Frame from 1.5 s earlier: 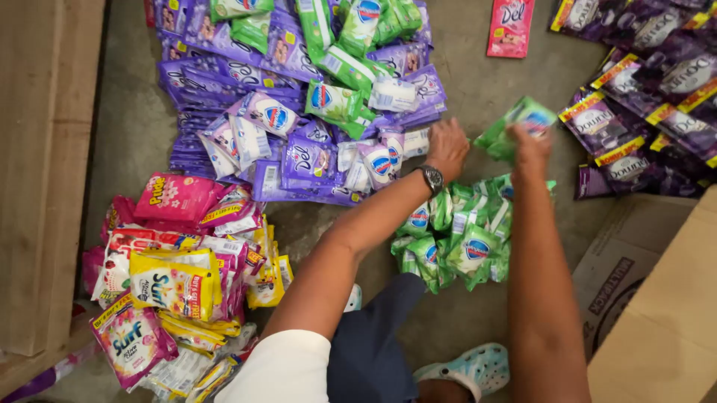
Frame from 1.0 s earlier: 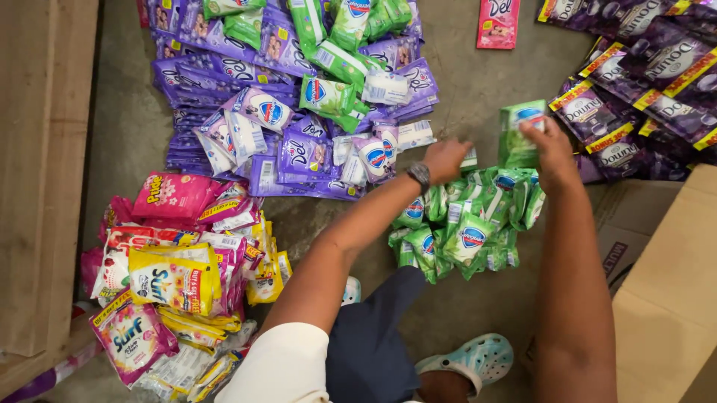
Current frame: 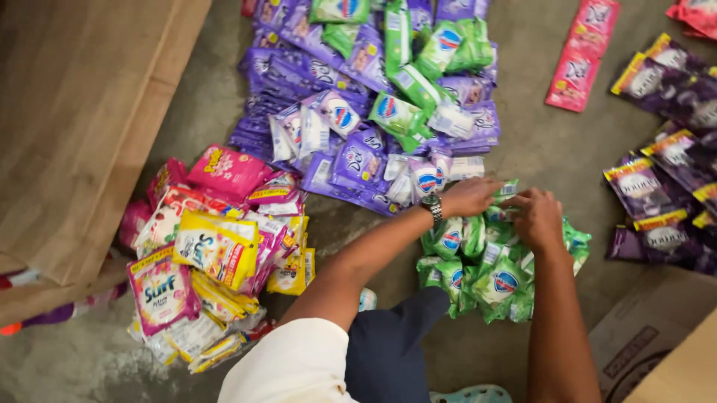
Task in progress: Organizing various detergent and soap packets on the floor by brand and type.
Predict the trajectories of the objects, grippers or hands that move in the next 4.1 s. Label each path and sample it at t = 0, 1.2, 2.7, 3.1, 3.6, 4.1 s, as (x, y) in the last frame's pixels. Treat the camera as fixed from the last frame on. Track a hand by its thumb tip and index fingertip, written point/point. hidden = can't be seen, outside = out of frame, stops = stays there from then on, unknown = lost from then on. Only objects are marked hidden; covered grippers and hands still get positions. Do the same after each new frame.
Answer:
green Safeguard soap bundle: (504, 208) (491, 197) hidden hidden hidden hidden
green soap packet with barcode: (504, 190) (482, 173) stops
green Safeguard soap bundle: (400, 120) (394, 122) (524, 210) (520, 212) (506, 205) (491, 200)
left hand: (492, 201)/(503, 183) (370, 122)/(386, 107) (521, 205)/(521, 177) (500, 227)/(513, 201) (484, 214)/(493, 191) (455, 183)/(460, 169)
right hand: (511, 214)/(503, 204) (402, 133)/(427, 125) (544, 205)/(570, 188) (525, 220)/(557, 210) (505, 215)/(521, 196) (503, 224)/(524, 205)

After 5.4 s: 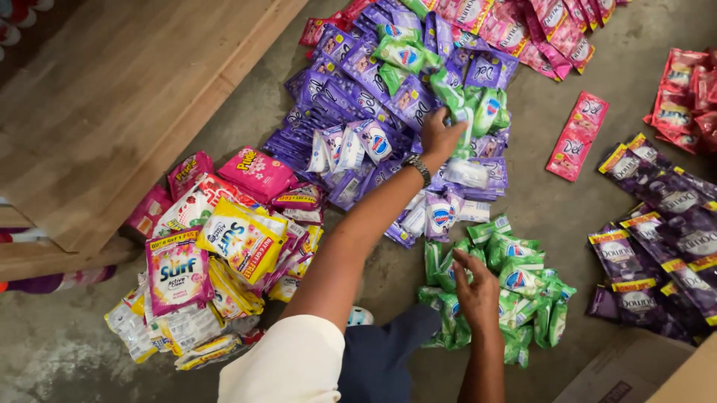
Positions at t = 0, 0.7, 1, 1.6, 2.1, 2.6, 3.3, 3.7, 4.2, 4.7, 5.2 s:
long green Safeguard soap strip: (455, 106) (487, 103) (494, 131) (518, 169) (545, 151) (551, 106) (573, 83) (491, 123) (504, 156) (532, 176) (547, 207)
left hand: (467, 125)/(450, 114) (517, 94)/(511, 80) (535, 98)/(542, 80) (518, 155)/(525, 134) (589, 184)/(599, 152) (661, 172)/(685, 177) (580, 108)/(627, 62) (485, 86)/(508, 72) (510, 137)/(566, 158) (529, 157)/(571, 166) (569, 193)/(588, 206)
right hand: (455, 263)/(456, 250) (471, 200)/(499, 172) (445, 203)/(450, 182) (554, 241)/(613, 200) (587, 202)/(625, 164) (558, 160)/(548, 154) (593, 208)/(588, 197) (504, 288)/(499, 253) (617, 262)/(620, 236) (606, 227)/(632, 211) (610, 236)/(583, 221)

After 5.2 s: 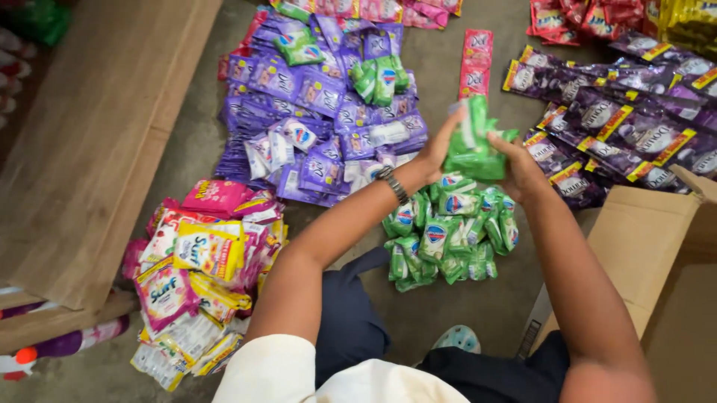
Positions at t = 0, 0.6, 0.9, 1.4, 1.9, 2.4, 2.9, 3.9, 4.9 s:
long green Safeguard soap strip: (477, 143) (508, 221) (481, 247) (449, 256) (431, 262) stops
folded green Safeguard soap bundle: (379, 79) (379, 79) (379, 79) (379, 79) (379, 79) (368, 80) (382, 79) (404, 90) (404, 90)
left hand: (458, 113)/(481, 120) (501, 204)/(478, 177) (459, 225)/(440, 210) (434, 257)/(425, 229) (425, 239)/(410, 208) (398, 109)/(361, 75) (382, 107)/(369, 88) (494, 238)/(501, 221) (401, 125)/(399, 75)
right hand: (497, 134)/(481, 132) (510, 216)/(519, 202) (473, 252)/(502, 227) (459, 260)/(500, 227) (448, 253)/(482, 210) (439, 218)/(451, 191) (438, 219)/(439, 199) (534, 243)/(567, 222) (510, 243)/(518, 232)

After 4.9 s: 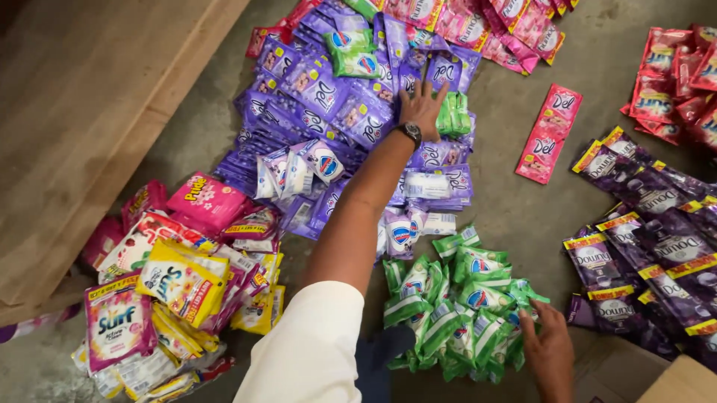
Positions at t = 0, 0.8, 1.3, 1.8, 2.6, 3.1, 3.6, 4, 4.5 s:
folded green Safeguard soap bundle: (451, 114) (412, 221) (361, 322) (382, 294) (357, 271) stops
green Safeguard soap bundle: (352, 54) (352, 54) (352, 54) (352, 54) (352, 54) (344, 9) (349, 12) (433, 143) (517, 293)
left hand: (434, 141)/(446, 82) (382, 231)/(431, 198) (352, 319)/(381, 315) (361, 295)/(378, 294) (352, 72)/(354, 19) (345, 28)/outside (344, 21)/outside (433, 154)/(422, 114) (497, 290)/(504, 254)
right hand: (523, 313)/(534, 301) (536, 306)/(547, 297) (506, 291)/(510, 277) (453, 276)/(456, 253) (372, 271)/(370, 248) (380, 257)/(375, 242) (398, 224)/(397, 211) (445, 180)/(441, 168) (552, 286)/(552, 287)

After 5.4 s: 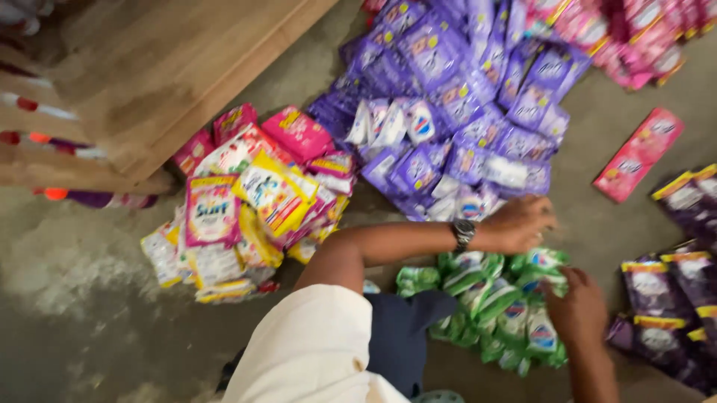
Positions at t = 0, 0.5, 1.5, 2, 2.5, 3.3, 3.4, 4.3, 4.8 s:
green Safeguard soap packet: outside outside outside (535, 138) (566, 283) (498, 284) stops
lilac Safeguard soap bundle: (462, 206) (462, 206) (462, 206) (462, 206) (462, 206) (462, 206) (462, 206) (470, 204) (527, 226)
lilac Safeguard soap packets: (503, 207) (503, 207) (503, 207) (503, 207) (503, 207) (503, 207) (503, 207) (481, 211) (468, 213)
left hand: (539, 243)/(554, 229) (460, 25)/(463, 11) (454, 1)/outside (525, 139)/(524, 131) (541, 302)/(552, 277) (436, 215)/(441, 202) (418, 201)/(420, 183) (449, 200)/(452, 185) (463, 226)/(457, 190)
right hand: (545, 282)/(562, 268) (416, 201)/(420, 188) (420, 214)/(421, 207) (519, 177)/(539, 166) (559, 307)/(564, 307) (505, 222)/(520, 211) (479, 205)/(494, 191) (476, 204)/(480, 197) (559, 216)/(542, 209)

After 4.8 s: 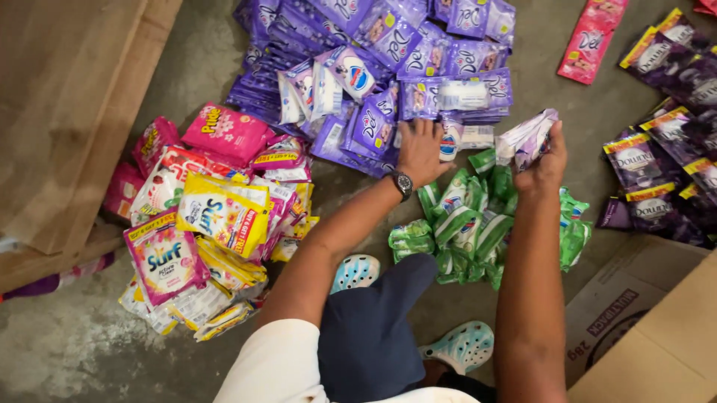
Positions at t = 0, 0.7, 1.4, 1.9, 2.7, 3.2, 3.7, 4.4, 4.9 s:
lilac Safeguard soap bundle: (527, 138) (533, 145) (398, 232) (397, 224) (365, 248) stops
lilac Safeguard soap packets: (457, 138) (466, 119) (378, 210) (394, 201) (355, 229) stops
white and lilac soap packet: (464, 95) (464, 95) (464, 95) (464, 95) (425, 113) (368, 76) (293, 83) (392, 139) (421, 239)
folded lilac Safeguard soap strip: (324, 85) (324, 85) (324, 85) (324, 85) (280, 109) (272, 109) (280, 96) (369, 161) (393, 225)
left hand: (456, 165)/(439, 125) (459, 141)/(459, 115) (369, 225)/(374, 212) (381, 235)/(382, 199) (289, 145)/(273, 139) (250, 143)/(184, 122) (257, 124)/(224, 108) (355, 175)/(347, 138) (390, 247)/(383, 212)
right hand: (563, 120)/(542, 117) (560, 128)/(544, 124) (392, 219)/(406, 184) (401, 220)/(403, 213) (437, 130)/(429, 97) (352, 105)/(370, 91) (277, 112)/(283, 84) (378, 176)/(379, 129) (412, 256)/(424, 227)

